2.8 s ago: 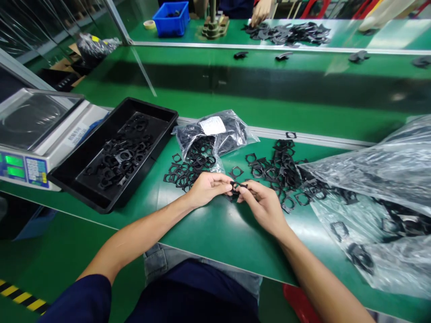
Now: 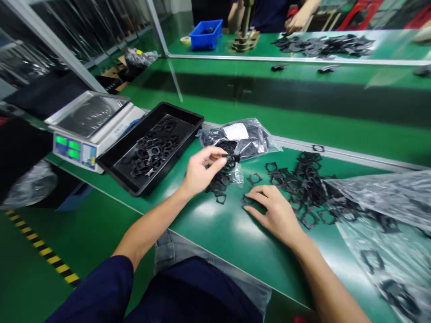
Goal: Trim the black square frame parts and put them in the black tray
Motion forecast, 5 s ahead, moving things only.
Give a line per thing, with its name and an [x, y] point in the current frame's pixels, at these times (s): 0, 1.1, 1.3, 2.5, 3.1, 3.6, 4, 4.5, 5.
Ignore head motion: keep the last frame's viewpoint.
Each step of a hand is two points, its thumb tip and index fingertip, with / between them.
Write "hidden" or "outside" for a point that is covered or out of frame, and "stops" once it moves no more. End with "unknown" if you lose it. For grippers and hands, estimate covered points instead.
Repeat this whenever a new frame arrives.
black square plastic frame: [247, 201] [247, 201] [247, 201] hidden [269, 190] [256, 190] [256, 190] stops
left hand: [223, 157]/[222, 154] [233, 200]/[229, 198] [261, 184]/[256, 183] [258, 180]/[256, 177] [252, 183]/[258, 181] [253, 185]/[255, 185] [253, 186]/[254, 186] [255, 189]/[258, 189] [256, 188]/[254, 186]
right hand: [247, 201]/[245, 197] [245, 205]/[249, 206] [245, 206]/[242, 194] unknown

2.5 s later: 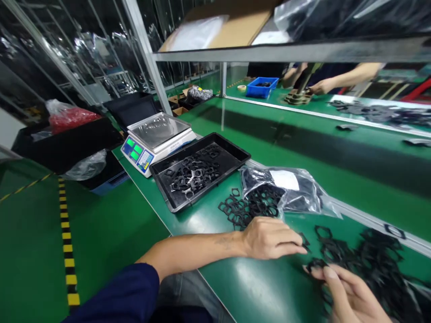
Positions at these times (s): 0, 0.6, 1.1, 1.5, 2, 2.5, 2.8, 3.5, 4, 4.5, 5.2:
black square plastic frame: hidden [324, 274] [304, 266] [305, 265] [309, 271] [311, 269] [311, 269] [307, 285] [318, 295] [314, 283] [315, 279]
left hand: [303, 250]/[299, 244] [301, 255]/[308, 255] [300, 256]/[300, 256] [298, 257]/[298, 257] [302, 263]/[306, 265] [304, 263]/[301, 258] [305, 262]/[299, 261] [290, 269]/[285, 262] [292, 276]/[301, 280] [295, 267]/[298, 269] [304, 271]/[301, 268]

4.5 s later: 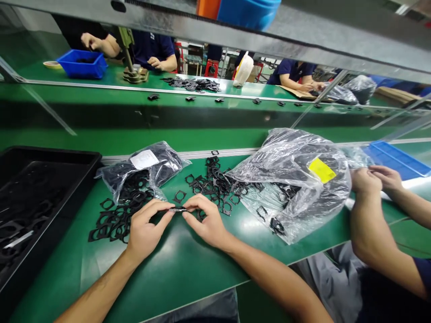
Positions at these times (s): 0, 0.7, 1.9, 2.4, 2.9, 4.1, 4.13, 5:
right hand: [184, 212]/[183, 208] [183, 205]/[182, 206] [178, 205]/[185, 204] [177, 207]/[184, 205] [177, 204]/[183, 201] [177, 204]/[185, 203] [177, 204]/[185, 203] [176, 207]/[179, 209]

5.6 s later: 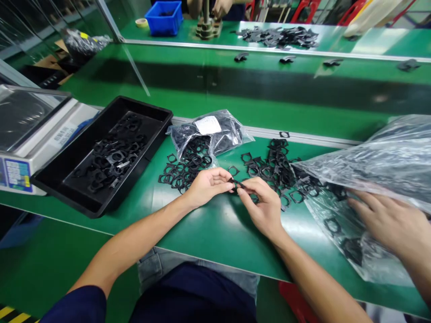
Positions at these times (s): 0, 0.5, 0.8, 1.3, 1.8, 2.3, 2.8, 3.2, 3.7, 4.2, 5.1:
black square plastic frame: [235, 185] [236, 185] [235, 187] [235, 189] [236, 187] [238, 185] [239, 185] [240, 185] [241, 192] [237, 185] hidden
left hand: [237, 185]/[231, 181] [235, 184]/[231, 181] [235, 187]/[232, 185] [236, 186]/[233, 184] [236, 185]/[232, 181] [239, 180]/[233, 181] [240, 182]/[236, 180] [239, 182]/[235, 181] [239, 192]/[237, 192] [238, 181]/[236, 180] [171, 170]/[174, 166]
right hand: [238, 188]/[237, 188] [239, 188]/[234, 194] [239, 186]/[236, 192] [237, 185]/[234, 191] [241, 184]/[240, 183] [241, 184]/[239, 183] [242, 183]/[241, 182] [241, 182]/[241, 183] [243, 188]/[238, 192] [241, 184]/[238, 182] [229, 186]/[229, 177]

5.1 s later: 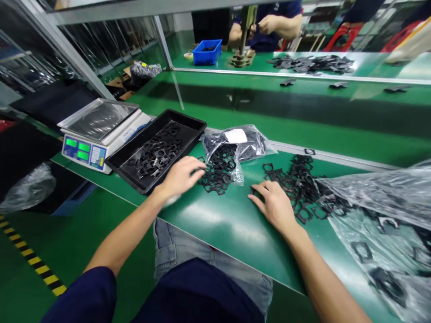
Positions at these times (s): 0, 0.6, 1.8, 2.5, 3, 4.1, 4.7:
black square plastic frame: hidden hidden [254, 179] [260, 186] [259, 191] [260, 193] [260, 188]
left hand: [202, 170]/[204, 168] [228, 176]/[231, 171] [252, 184]/[256, 177] [254, 188]/[260, 182] [254, 193]/[263, 184] [253, 194]/[261, 188] [256, 187]/[257, 186]
right hand: [249, 193]/[249, 185] [255, 198]/[249, 193] [258, 192]/[255, 189] [263, 188]/[263, 184] [264, 188]/[263, 184] [264, 186]/[261, 187] [263, 189]/[263, 188]

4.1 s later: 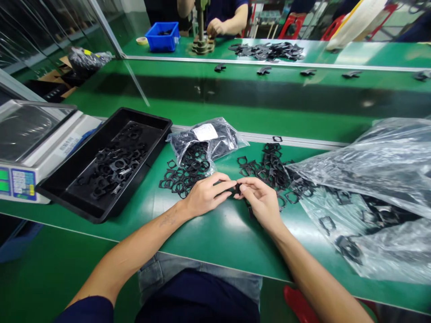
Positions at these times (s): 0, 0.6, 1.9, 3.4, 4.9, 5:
left hand: [229, 190]/[236, 183] [231, 183]/[232, 181] [229, 184]/[227, 186] [233, 183]/[229, 186] [232, 183]/[230, 182] [231, 183]/[230, 182]

